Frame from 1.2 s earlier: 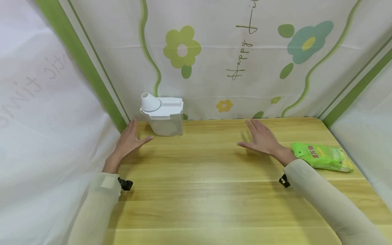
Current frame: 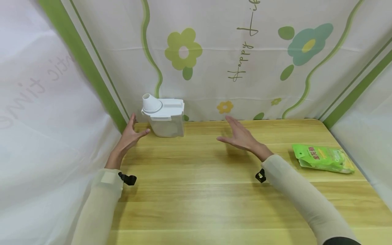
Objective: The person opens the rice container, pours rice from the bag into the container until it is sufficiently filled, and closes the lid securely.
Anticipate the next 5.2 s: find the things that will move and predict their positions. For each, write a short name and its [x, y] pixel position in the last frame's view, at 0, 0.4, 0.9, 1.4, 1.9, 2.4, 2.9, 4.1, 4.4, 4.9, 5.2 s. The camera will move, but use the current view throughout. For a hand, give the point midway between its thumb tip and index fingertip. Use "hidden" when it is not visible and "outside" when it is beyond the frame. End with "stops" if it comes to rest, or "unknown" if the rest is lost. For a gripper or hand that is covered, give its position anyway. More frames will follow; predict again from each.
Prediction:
translucent rice container with white spouted lid: [165, 118] [165, 118] [165, 118] [165, 118] [165, 118] [165, 118] [165, 119] [171, 118] [177, 117] [188, 117] [196, 119]
left hand: [139, 121] [139, 118] [139, 115] [141, 114] [142, 113] [145, 111] [148, 110] [155, 109] [160, 109] [172, 110] [179, 111]
right hand: [222, 127] [214, 126] [206, 122] [195, 118] [188, 115] [178, 110] [178, 108] [185, 106] [191, 106] [204, 106] [212, 107]

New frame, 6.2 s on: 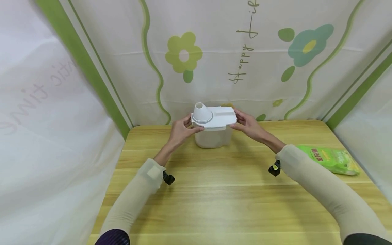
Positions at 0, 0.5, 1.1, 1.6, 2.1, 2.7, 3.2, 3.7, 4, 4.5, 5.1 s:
translucent rice container with white spouted lid: [214, 127] [217, 130] [218, 133] stops
left hand: [197, 121] [200, 124] [201, 126] [200, 127] [204, 125] stops
right hand: [232, 116] [235, 119] [238, 123] [239, 125] [241, 124] [241, 123] [242, 124] [242, 124] [244, 124] [245, 123] [236, 123]

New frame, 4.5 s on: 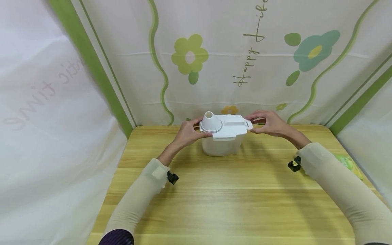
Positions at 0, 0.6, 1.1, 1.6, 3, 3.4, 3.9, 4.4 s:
right hand: [249, 126] [240, 126] [238, 127] [239, 131] [236, 137] [232, 133] [230, 133] [228, 134]

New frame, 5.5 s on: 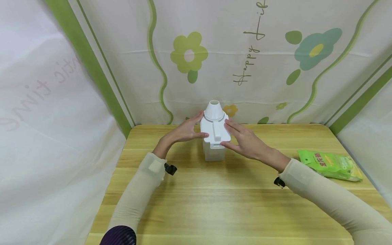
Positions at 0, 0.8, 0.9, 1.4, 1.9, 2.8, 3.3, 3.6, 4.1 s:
right hand: [224, 135] [231, 127] [231, 127] [231, 126] [229, 125] [229, 125] [229, 125] [231, 125] [232, 124]

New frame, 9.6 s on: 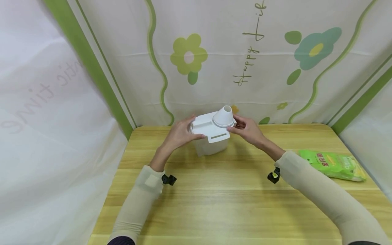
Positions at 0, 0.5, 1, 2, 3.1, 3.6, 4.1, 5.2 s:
right hand: [230, 121] [232, 126] [234, 128] [235, 127] [235, 127] [237, 127] [240, 126] [232, 120]

